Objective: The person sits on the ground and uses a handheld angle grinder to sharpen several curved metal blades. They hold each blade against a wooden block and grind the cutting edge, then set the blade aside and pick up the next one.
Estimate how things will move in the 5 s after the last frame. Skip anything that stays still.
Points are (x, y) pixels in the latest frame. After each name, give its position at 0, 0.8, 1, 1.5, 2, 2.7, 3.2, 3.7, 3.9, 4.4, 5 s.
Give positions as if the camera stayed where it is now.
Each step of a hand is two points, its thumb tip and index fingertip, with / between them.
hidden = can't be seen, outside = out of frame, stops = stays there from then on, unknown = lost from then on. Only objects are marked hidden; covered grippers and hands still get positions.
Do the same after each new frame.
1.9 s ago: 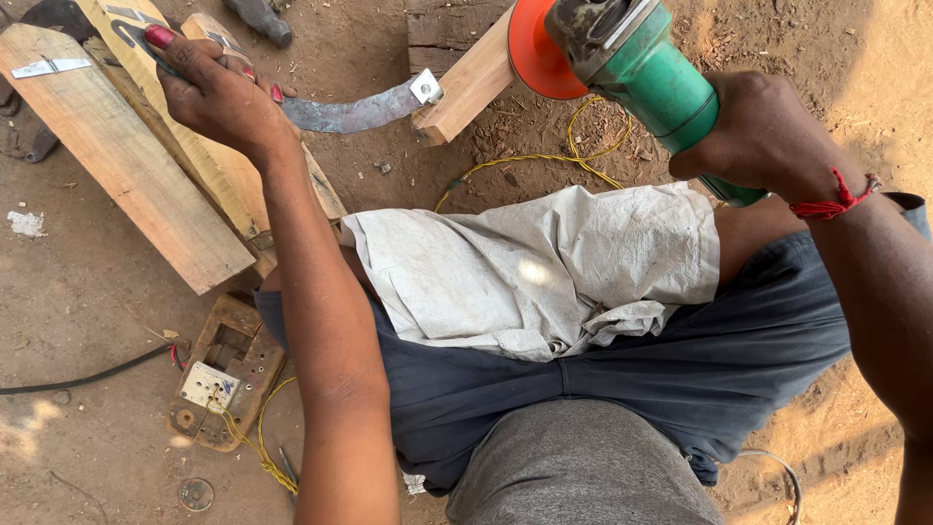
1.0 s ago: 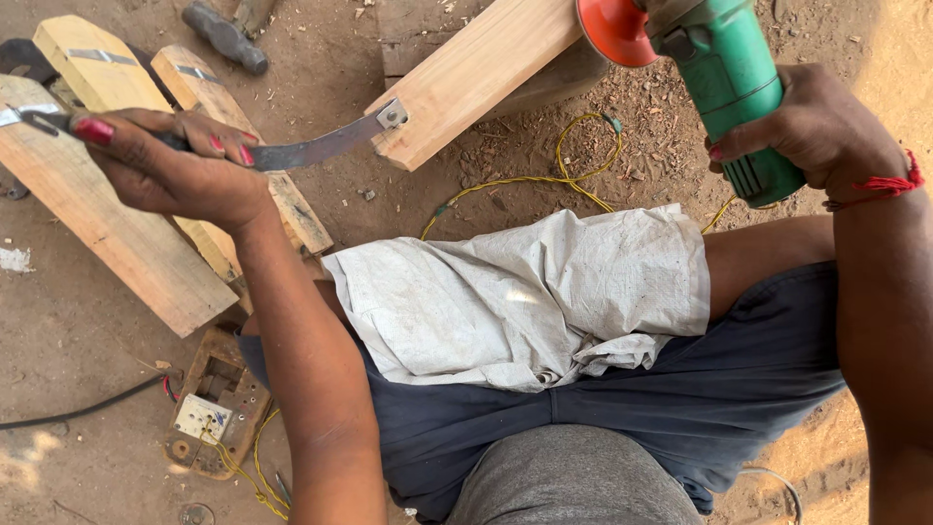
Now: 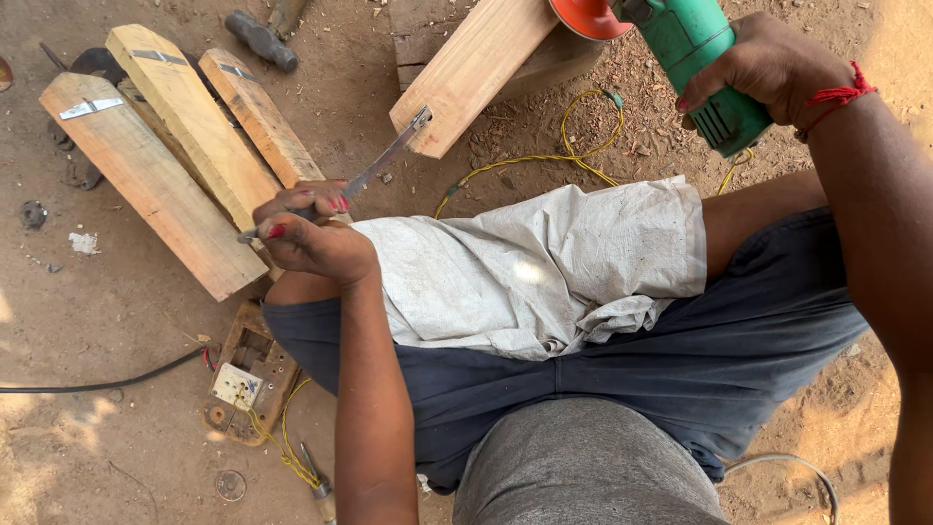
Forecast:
green angle grinder with orange disc: (685, 44) (706, 13) outside (665, 44) (653, 38) (810, 46) (641, 33) (803, 41) (843, 39) (560, 85) (760, 9)
light wooden board with curved metal blade: (469, 70) (492, 47) (507, 34) (503, 64) (502, 64) (523, 45) (501, 70) (519, 53) (522, 48) outside (523, 43)
left hand: (271, 226)/(303, 203) (440, 220)/(422, 171) (464, 191)/(452, 171) (492, 182)/(500, 195) (497, 183)/(500, 196) (487, 186)/(492, 204) (489, 191)/(493, 205) (485, 200)/(490, 207) (484, 198)/(489, 210) (486, 188)/(488, 197) (481, 195)/(485, 210)
right hand: (688, 111)/(699, 77) (691, 80)/(706, 60) (739, 47)/outside (674, 122)/(696, 52) (665, 121)/(690, 51) (750, 31)/(787, 7) (661, 127)/(693, 67) (764, 61)/outside (773, 28)/(812, 1) (620, 178)/(632, 126) (754, 84)/(793, 3)

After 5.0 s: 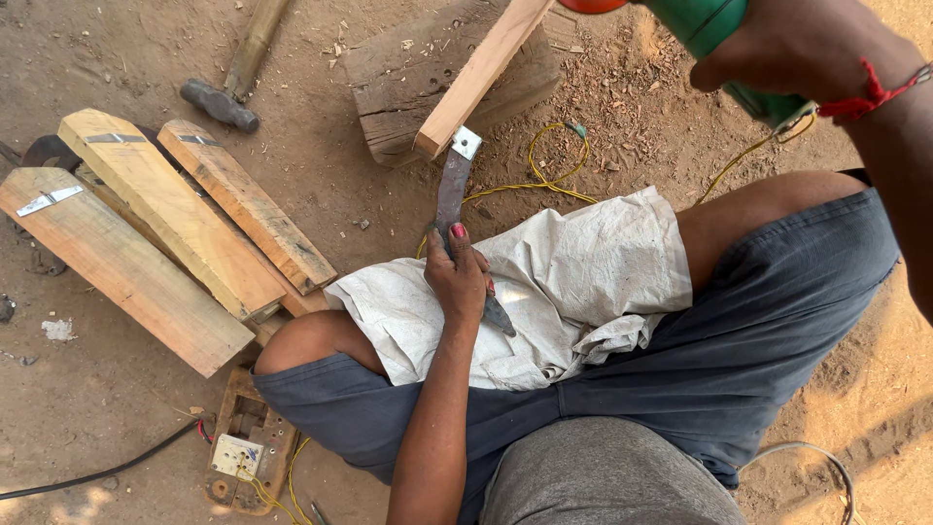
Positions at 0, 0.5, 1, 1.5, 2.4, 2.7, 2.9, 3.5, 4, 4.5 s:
green angle grinder with orange disc: (703, 22) (738, 34) (580, 50) (555, 62) (493, 109) (596, 37) (672, 8) (650, 42) outside (677, 19)
light wooden board with curved metal blade: (481, 76) (476, 69) (457, 103) (457, 120) (499, 48) (468, 92) (481, 75) (471, 75) (497, 29) (460, 67)
left hand: (460, 228)/(466, 241) (456, 223)/(466, 231) (453, 220)/(462, 239) (451, 224)/(461, 235) (440, 225)/(448, 231) (438, 227)/(448, 239) (439, 229)/(449, 243) (426, 226)/(436, 232) (369, 143)/(348, 154) (326, 159)/(311, 160)
right hand: (708, 92)/(733, 13) (726, 60)/(715, 35) (612, 131)/(615, 70) (604, 138)/(609, 76) (559, 171)/(550, 120) (629, 116)/(639, 59) (655, 68)/outside (649, 92)/(640, 71) (721, 26)/(716, 13) (667, 82)/(675, 44)

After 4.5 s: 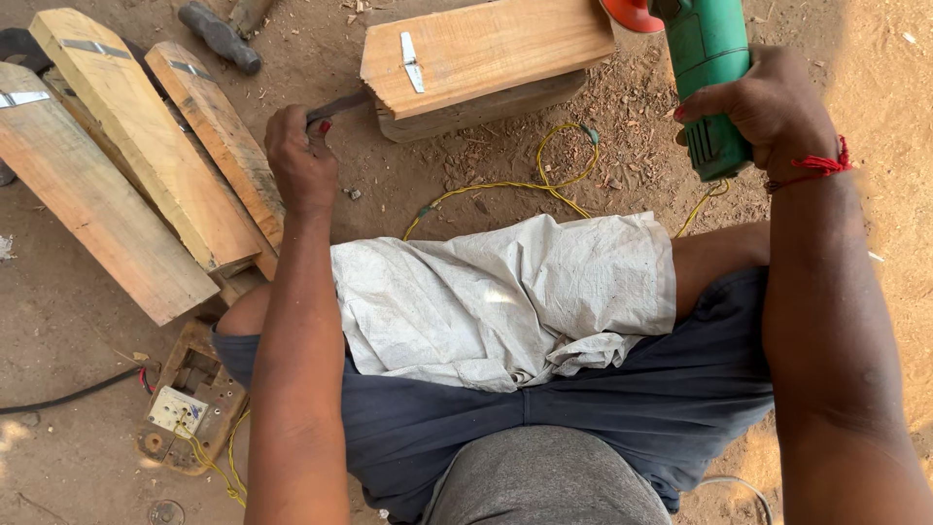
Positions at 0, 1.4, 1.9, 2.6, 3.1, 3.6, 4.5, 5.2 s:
green angle grinder with orange disc: (706, 51) (587, 70) (567, 82) (534, 48) (547, 30) (656, 59) (615, 45) (588, 89)
light wooden board with curved metal blade: (481, 52) (431, 43) (425, 47) (433, 41) (442, 39) (450, 40) (440, 42) (425, 46)
left hand: (326, 119)/(309, 116) (308, 108)/(332, 133) (322, 101)/(341, 130) (321, 90)/(342, 129) (318, 97)/(343, 137) (313, 111)/(339, 151) (312, 114)/(336, 148) (313, 106)/(340, 142)
right hand: (684, 112)/(697, 75) (596, 166)/(612, 110) (580, 170)/(585, 83) (541, 129)/(550, 45) (536, 103)/(546, 14) (614, 46)/(647, 12) (602, 114)/(624, 49) (593, 176)/(605, 111)

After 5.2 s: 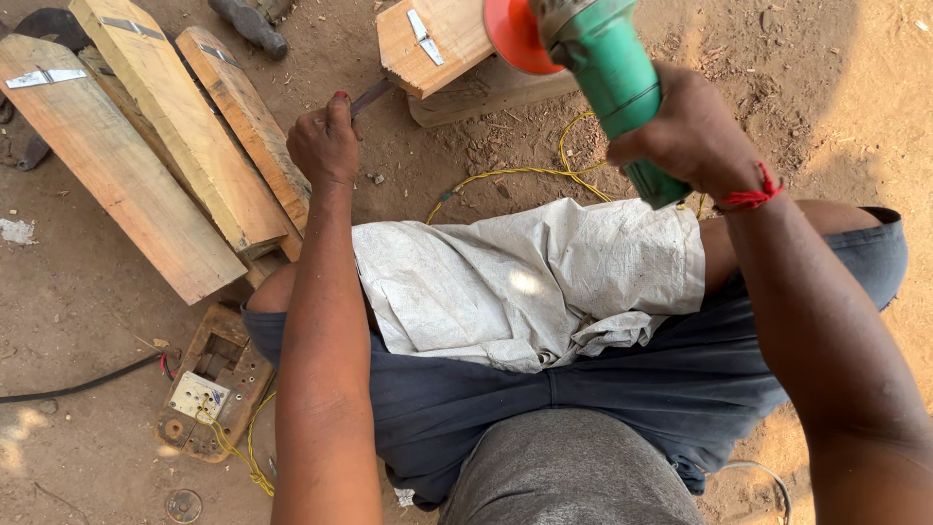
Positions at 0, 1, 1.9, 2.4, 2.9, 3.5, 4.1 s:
green angle grinder with orange disc: (612, 73) (684, 49) (679, 38) (675, 28) (622, 56) (563, 29) (684, 45)
light wooden board with curved metal blade: (445, 36) (459, 40) (460, 28) (468, 19) (458, 27) (454, 36) (471, 26)
right hand: (617, 159)/(627, 96) (665, 114)/(684, 62) (651, 66)/(665, 42) (650, 90)/(678, 52) (621, 138)/(641, 97) (569, 103)/(579, 55) (641, 38)/(671, 9)

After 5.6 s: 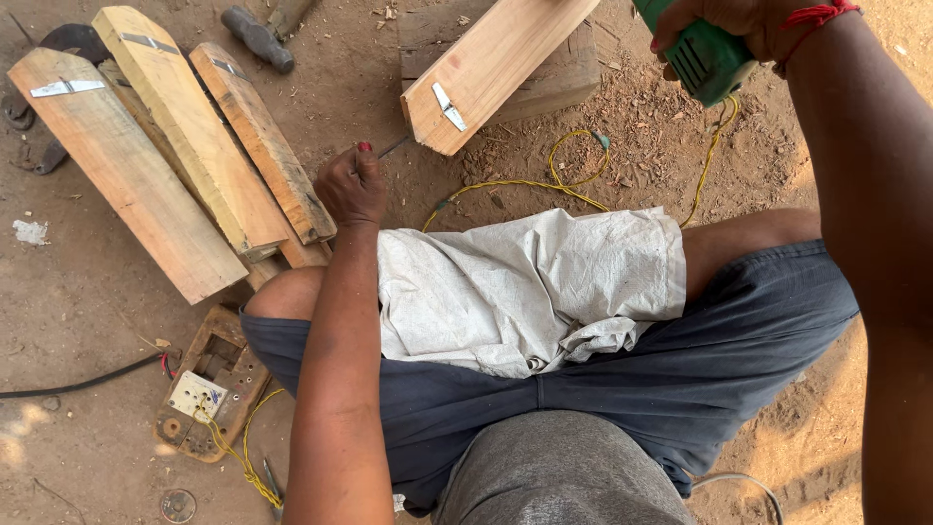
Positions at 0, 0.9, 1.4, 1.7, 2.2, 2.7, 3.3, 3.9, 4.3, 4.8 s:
green angle grinder with orange disc: (692, 44) (681, 81) (572, 73) (508, 85) (591, 66) (652, 58) (607, 77) (521, 50) (545, 12) (672, 15)
light wooden board with curved metal blade: (493, 61) (474, 56) (428, 39) (401, 74) (436, 33) (449, 25) (457, 33) outside (500, 46) (504, 33)
left hand: (362, 138)/(368, 166) (338, 121)/(359, 161) (355, 102)/(383, 154) (358, 101)/(387, 154) (352, 104)/(376, 156) (340, 111)/(363, 161) (355, 92)/(373, 135) (385, 98)/(397, 129) (388, 110)/(398, 142) (377, 112)/(387, 147)
right hand: (658, 51)/(669, 25) (678, 135)/(669, 119) (576, 159)/(591, 116) (541, 171)/(552, 124) (600, 155)/(621, 117) (636, 110)/(643, 100) (610, 166)/(624, 120) (574, 142)/(579, 86) (566, 90)/(575, 41) (654, 85)/(668, 62)

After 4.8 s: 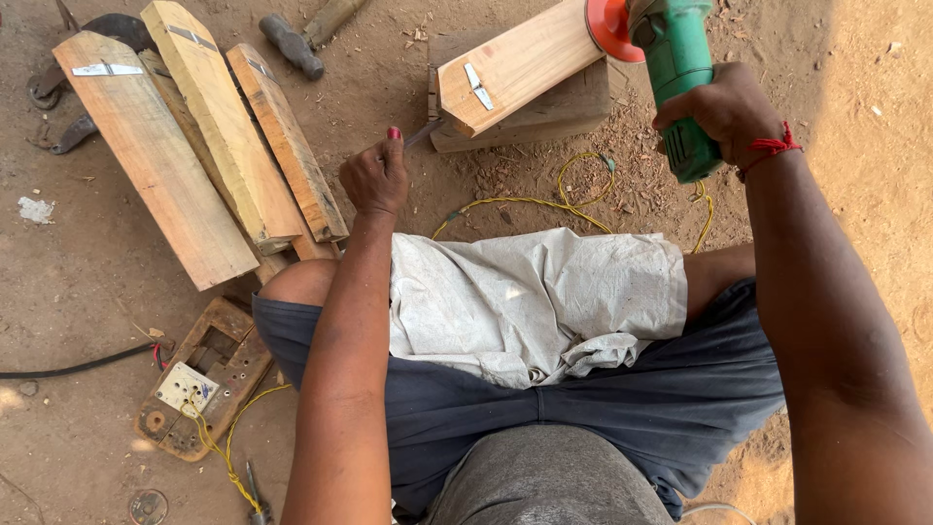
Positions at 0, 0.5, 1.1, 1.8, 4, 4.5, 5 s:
green angle grinder with orange disc: (678, 61) (606, 129) (592, 55) (598, 113) hidden hidden (801, 116)
light wooden board with curved metal blade: (522, 64) (494, 75) (506, 79) (482, 85) (33, 298) (89, 298) (89, 298)
wide grey-streaked wooden board with blade: (153, 157) (153, 157) (153, 157) (153, 157) (153, 157) (153, 157) (184, 124)
left hand: (396, 125)/(401, 160) (393, 124)/(400, 158) (387, 135)/(398, 166) (377, 138)/(389, 167) (71, 193)/(60, 195) (117, 140)/(96, 153) (212, 43)/(160, 20)
right hand: (659, 122)/(672, 103) (609, 211)/(626, 178) (588, 129)/(611, 101) (604, 196)/(616, 162) unknown

